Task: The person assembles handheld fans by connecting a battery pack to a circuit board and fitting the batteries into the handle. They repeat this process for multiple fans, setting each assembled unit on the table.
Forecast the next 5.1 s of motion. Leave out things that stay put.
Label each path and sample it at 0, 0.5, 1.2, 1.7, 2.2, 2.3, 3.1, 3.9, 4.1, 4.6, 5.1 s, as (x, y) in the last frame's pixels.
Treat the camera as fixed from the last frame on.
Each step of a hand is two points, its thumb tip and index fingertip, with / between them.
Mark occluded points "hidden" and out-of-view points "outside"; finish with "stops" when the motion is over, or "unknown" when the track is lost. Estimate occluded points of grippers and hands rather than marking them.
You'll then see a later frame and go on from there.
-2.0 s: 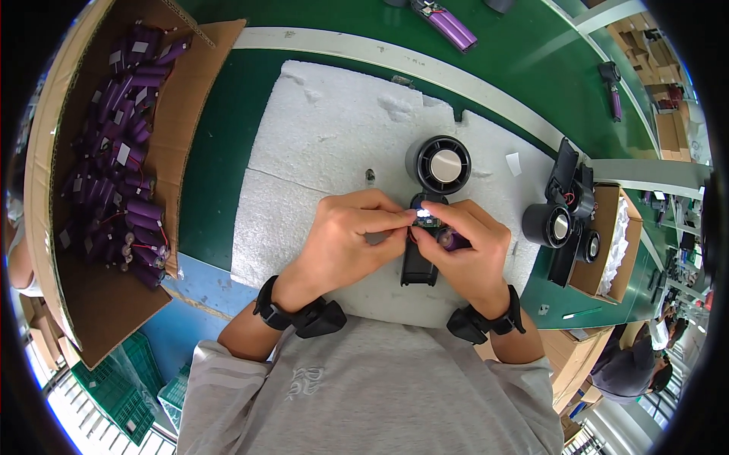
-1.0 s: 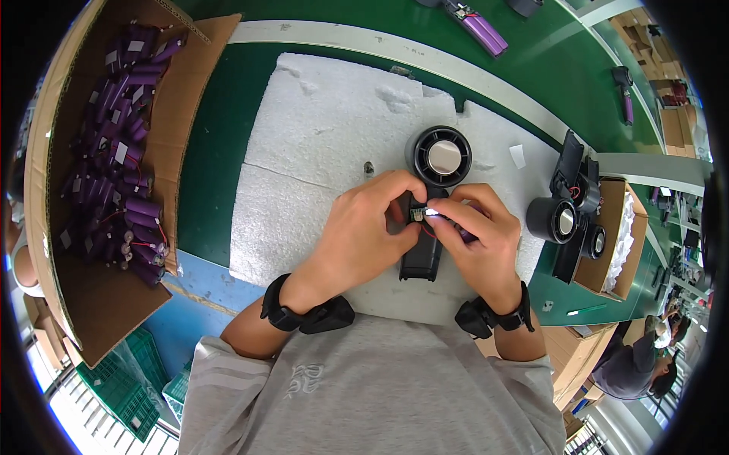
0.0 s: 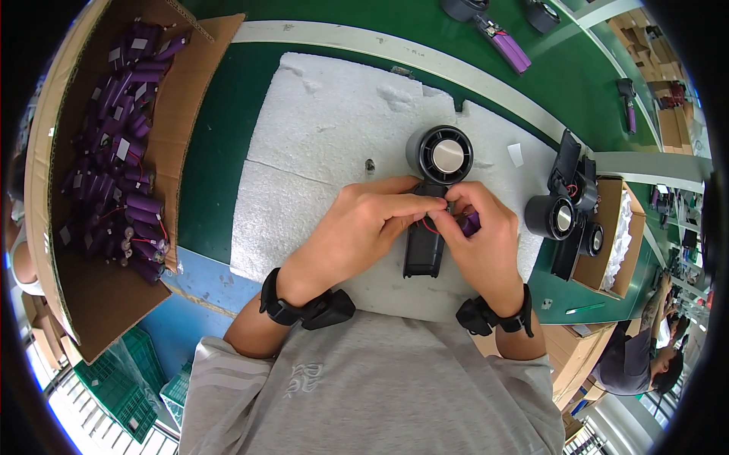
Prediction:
purple battery pack: (468, 223) (472, 250) (466, 244) (467, 244) (465, 243) (464, 243) (465, 253) (450, 282) (441, 272) (431, 259) (426, 253)
right hand: (435, 215)/(449, 191) (469, 275)/(466, 231) (479, 260)/(481, 250) (484, 256)/(487, 248) (477, 258)/(481, 251) (478, 258)/(481, 250) (459, 269)/(460, 232) (449, 317)/(445, 245) (437, 301)/(438, 242) (429, 288)/(436, 248) (423, 281)/(434, 254)

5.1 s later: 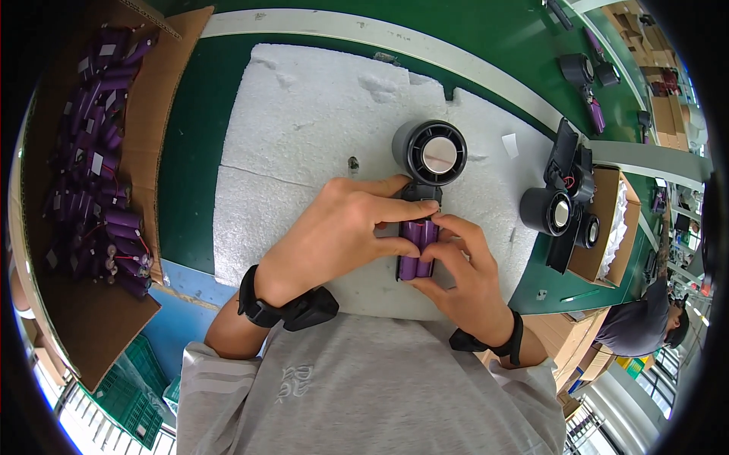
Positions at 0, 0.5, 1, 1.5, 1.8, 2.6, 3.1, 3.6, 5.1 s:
black handheld fan body: (424, 192) (419, 190) outside stops
purple battery pack: (417, 248) (414, 247) outside stops
black handheld fan body: (557, 10) (557, 10) (557, 10) (580, 31) (570, 25) (423, 177) (435, 198) (429, 189) (433, 192)
purple battery pack: hidden hidden hidden hidden hidden hidden (460, 225) (438, 237) (457, 243)
left hand: (408, 245)/(430, 204) (403, 247)/(426, 201) (396, 223)/(415, 182) (406, 207)/(416, 179) (406, 192)/(409, 160) (157, 38)/(159, 28) (424, 199)/(435, 167) (398, 235)/(409, 209) (405, 227)/(405, 220)
right hand: (414, 278)/(425, 253) (411, 278)/(416, 231) (508, 89)/(528, 55) (581, 48)/(584, 42) (577, 33)/(579, 42) (433, 202)/(446, 166) (427, 240)/(446, 205) (415, 223)/(427, 216) (428, 233)/(432, 211)

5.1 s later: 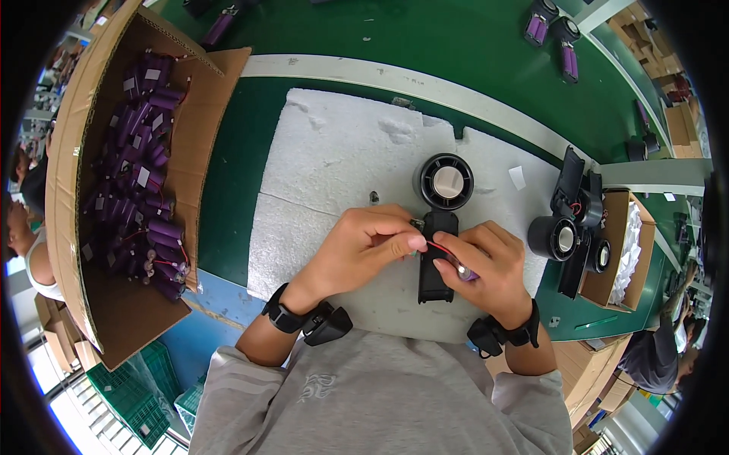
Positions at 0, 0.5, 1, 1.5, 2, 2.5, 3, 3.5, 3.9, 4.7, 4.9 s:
purple battery pack: (465, 268) (472, 253) (476, 256) (476, 248) (477, 250) (471, 257) (465, 265) (464, 261) (475, 263) stops
left hand: (418, 254)/(418, 248) (414, 253)/(426, 242) (410, 257)/(423, 216) (408, 258)/(422, 218) (408, 260)/(424, 225) (410, 255)/(429, 225) (410, 252)/(428, 229) (413, 251)/(427, 235) (414, 250)/(431, 228) (417, 245)/(440, 222) (410, 245)/(439, 230)
right hand: (440, 260)/(442, 240) (436, 252)/(437, 238) (440, 254)/(437, 245) (437, 257)/(435, 245) (440, 254)/(438, 244) (437, 259)/(440, 248) (431, 252)/(441, 226) (434, 250)/(437, 222) (446, 250)/(446, 229) (450, 245)/(452, 230) (445, 247)/(459, 227)

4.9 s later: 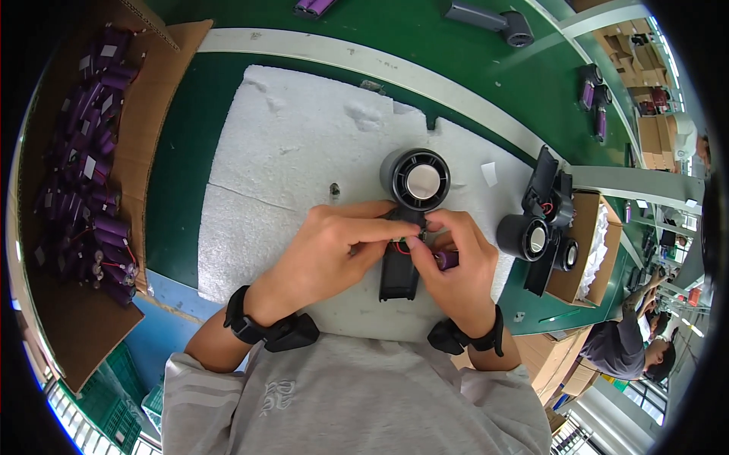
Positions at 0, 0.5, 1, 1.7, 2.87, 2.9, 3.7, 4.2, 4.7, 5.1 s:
black handheld fan body: (408, 218) (408, 222) (407, 220) (393, 188) (421, 223) (416, 221) (411, 217) stops
purple battery pack: (445, 259) (450, 264) (455, 269) (448, 271) (445, 257) (445, 257) (445, 257) (445, 257) (445, 257) (440, 282)
black handheld fan body: (496, 22) (496, 22) (496, 22) (496, 22) (496, 22) (496, 22) (511, 120) (525, 134) (507, 152) (507, 152)
left hand: (374, 241)/(407, 226) (392, 247)/(419, 233) (404, 263)/(426, 246) (398, 268)/(426, 249) (389, 244)/(411, 226) (389, 243)/(411, 225) (393, 243)/(416, 224) (384, 239)/(410, 223) stops
right hand: (411, 244)/(427, 223) (442, 272)/(456, 249) (469, 290)/(470, 280) (462, 294)/(467, 284) (597, 216)/(608, 194) (592, 188)/(602, 159) (497, 134)/(491, 121) (512, 173)/(504, 155) (487, 249)/(492, 222) (430, 284)/(428, 253)

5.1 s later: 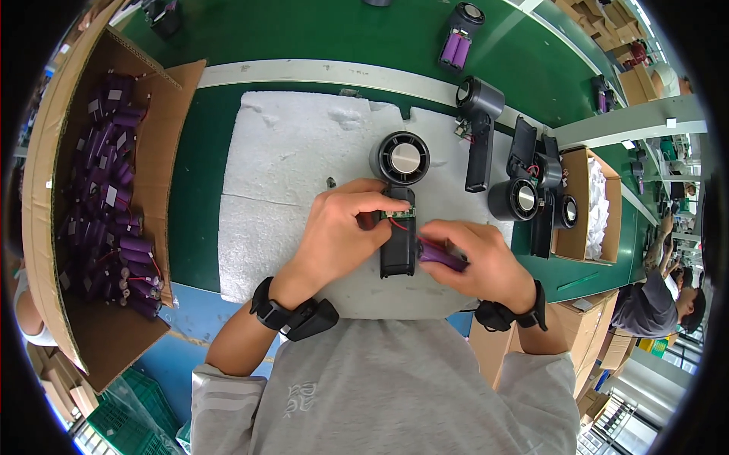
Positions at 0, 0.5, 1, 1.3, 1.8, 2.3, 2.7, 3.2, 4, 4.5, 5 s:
black handheld fan body: (399, 197) (399, 197) (397, 201) (397, 202) (398, 202) (396, 203) (397, 198) (397, 206) (485, 16) stops
purple battery pack: (442, 256) (442, 270) (415, 271) (403, 263) (403, 254) (403, 254) (398, 245) (395, 254) (482, 32) stops
purple battery pack: hidden hidden hidden hidden hidden hidden hidden hidden hidden (148, 101) (413, 216)
left hand: (380, 223)/(402, 204) (386, 228)/(405, 205) (389, 232)/(405, 209) (389, 231)/(407, 211) (389, 232)/(407, 212) (390, 238)/(405, 213) (395, 247)/(406, 212) (395, 247)/(410, 211) (159, 102)/(148, 82) (163, 105)/(159, 88) (266, 1)/outside
right hand: (435, 261)/(424, 229) (450, 321)/(423, 241) (421, 302)/(411, 235) (408, 288)/(405, 242) (410, 285)/(414, 264) (407, 291)/(420, 273) (402, 290)/(404, 246) (411, 285)/(403, 238) (410, 213)/(404, 198) (405, 220)/(403, 210) (408, 220)/(398, 196)

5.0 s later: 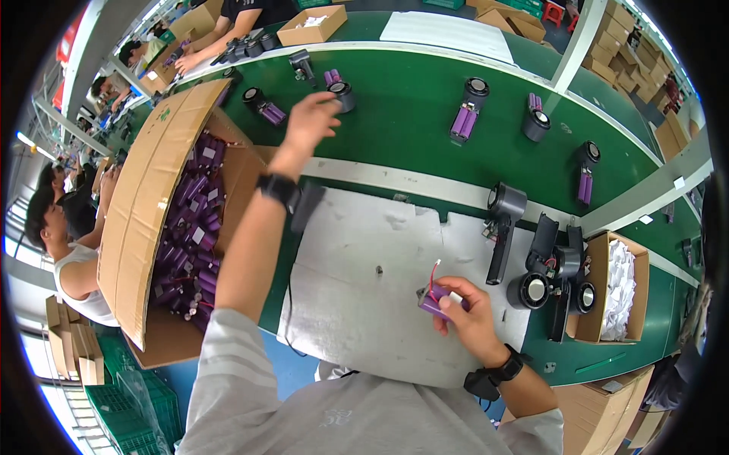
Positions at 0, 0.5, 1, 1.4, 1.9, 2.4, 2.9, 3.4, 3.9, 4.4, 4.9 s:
black handheld fan body: (303, 67) (307, 68) (328, 109) (439, 261) (437, 277) (438, 284) (438, 286) (434, 293) stops
purple battery pack: (442, 301) (437, 310) (454, 295) (452, 285) (450, 308) (445, 311) (442, 314) (462, 309) (459, 313) (456, 316) (462, 317)
left hand: (338, 106)/(336, 101) (322, 73)/(314, 78) (330, 146)/(321, 158) (429, 324)/(416, 322) (414, 305)/(417, 291) (407, 307)/(425, 292) (413, 311)/(427, 300) (406, 320)/(417, 311) (418, 320)/(417, 312) (415, 315)/(417, 310) (409, 322)/(418, 293)
right hand: (437, 305)/(433, 284) (429, 319)/(427, 292) (432, 310)/(437, 287) (432, 295)/(443, 283) (438, 304)/(451, 292) (433, 310)/(443, 302) (428, 315)/(440, 305) (433, 325)/(446, 295) (425, 333)/(432, 333) (427, 315)/(427, 308) (432, 319)/(430, 309)

